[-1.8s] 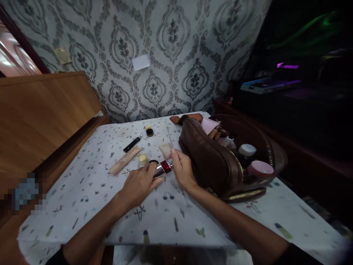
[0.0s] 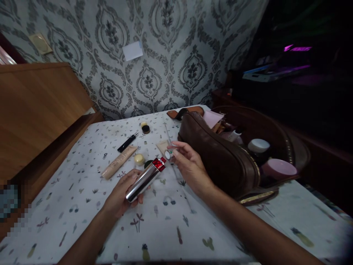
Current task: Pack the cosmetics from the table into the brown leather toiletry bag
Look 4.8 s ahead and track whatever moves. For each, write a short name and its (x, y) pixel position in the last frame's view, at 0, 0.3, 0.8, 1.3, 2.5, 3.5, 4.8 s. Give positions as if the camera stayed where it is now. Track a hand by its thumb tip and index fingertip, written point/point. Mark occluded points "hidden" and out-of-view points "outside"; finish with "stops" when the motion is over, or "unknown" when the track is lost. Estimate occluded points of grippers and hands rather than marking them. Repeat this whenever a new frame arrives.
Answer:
small silver bottle cap: (169, 153) (170, 155) (167, 158) (167, 156) (169, 155) (169, 160) (169, 162)
left hand: (140, 172)/(143, 175) (140, 172)/(141, 174) (138, 173)/(139, 170) (140, 176)/(140, 171) (142, 176)/(138, 171) (146, 183)/(139, 173) (144, 183)/(138, 173)
right hand: (173, 150)/(172, 144) (174, 148)/(171, 147) (171, 151)/(169, 149) (169, 153)/(166, 148) (168, 154)/(166, 147) (168, 152)/(165, 150) (168, 153)/(169, 162)

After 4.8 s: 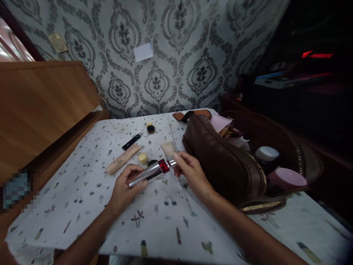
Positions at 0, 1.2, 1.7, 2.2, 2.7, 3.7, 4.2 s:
silver bottle with red collar: (148, 174) (147, 172) (144, 169) (149, 168) (150, 169) (147, 174) (151, 189)
small silver bottle cap: (173, 163) (174, 162) (173, 161) (165, 170) (160, 177) (160, 175) (161, 171)
left hand: (147, 181)/(142, 171) (138, 169)/(138, 168) (137, 164)/(138, 166) (144, 172)/(143, 166) (148, 180)/(147, 166) (146, 186)/(143, 161) (145, 195)/(149, 175)
right hand: (173, 153)/(173, 163) (176, 152)/(170, 159) (175, 157)/(165, 152) (164, 167)/(159, 152) (160, 177)/(155, 158) (159, 183)/(154, 169) (159, 179)/(156, 168)

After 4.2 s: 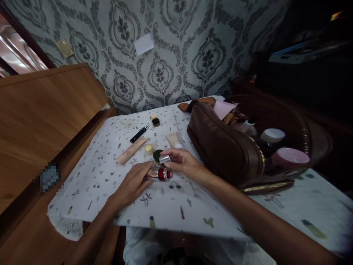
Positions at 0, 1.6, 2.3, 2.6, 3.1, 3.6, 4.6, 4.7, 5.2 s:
silver bottle with red collar: (156, 174) (148, 169) (147, 173) (148, 173) (147, 170) (147, 172) (147, 172) (147, 172) (153, 173)
small silver bottle cap: (165, 158) (170, 161) (169, 172) (169, 173) (169, 170) (172, 172) stops
long beige cosmetic tube: (132, 151) (132, 151) (132, 151) (132, 151) (137, 145) (138, 149) hidden hidden (130, 153)
left hand: (151, 180)/(155, 162) (148, 173)/(148, 162) (149, 176)/(151, 166) (146, 177)/(149, 164) (138, 142)/(135, 138) (139, 147)/(138, 145) (146, 157)/(150, 148) (147, 157)/(150, 149) (147, 176)/(149, 168)
right hand: (163, 165)/(160, 156) (161, 167)/(165, 161) (162, 181)/(163, 168) (162, 181)/(164, 170) (160, 175)/(161, 168) (169, 153)/(172, 162) (176, 153)/(170, 150) (175, 154)/(171, 151) (173, 177)/(169, 172)

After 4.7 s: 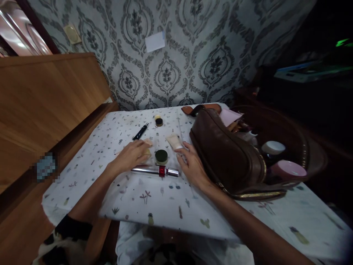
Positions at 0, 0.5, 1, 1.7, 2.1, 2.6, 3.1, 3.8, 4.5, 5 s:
silver bottle with red collar: (149, 171) (154, 171) (154, 171) (152, 171) (152, 171) (154, 173) stops
small silver bottle cap: (173, 172) (173, 174) (176, 171) (179, 168) (177, 168) (176, 171) (178, 171) (178, 170) (179, 171) (183, 172)
left hand: (150, 156)/(153, 148) (149, 175)/(150, 167) (150, 175)/(151, 167) (149, 177)/(150, 167) (150, 178)/(150, 167) (151, 179)/(151, 168) (153, 179)/(153, 169) (153, 178)/(153, 169) (154, 178)/(154, 168) (152, 179)/(153, 165)
right hand: (178, 155)/(173, 152) (174, 177)/(170, 172) (175, 169)/(172, 166) (175, 170)/(173, 164) (174, 173)/(175, 165) (176, 169)/(173, 165) (178, 166)/(178, 171) (179, 165)/(174, 159) (178, 166)/(176, 165) (185, 173)/(179, 174)

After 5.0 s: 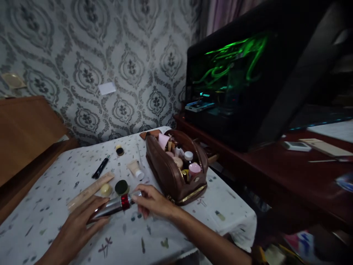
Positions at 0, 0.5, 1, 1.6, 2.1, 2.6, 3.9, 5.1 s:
silver bottle with red collar: (110, 208) (120, 197) (156, 186) (203, 161) (183, 150) (181, 151) (172, 149) (168, 153)
small silver bottle cap: (136, 197) (140, 216) (172, 217) (230, 188) (206, 164) (198, 161) hidden (174, 156)
left hand: (107, 217)/(109, 200) (112, 159)/(115, 166) (149, 146)/(154, 154) (163, 163)/(174, 157) (160, 166)/(170, 158) stops
right hand: (131, 197)/(134, 200) (128, 228)/(130, 217) (160, 216)/(156, 210) (219, 184)/(209, 168) (195, 161)/(197, 161) (191, 157)/(196, 158) (183, 152)/(179, 149) (175, 155)/(173, 153)

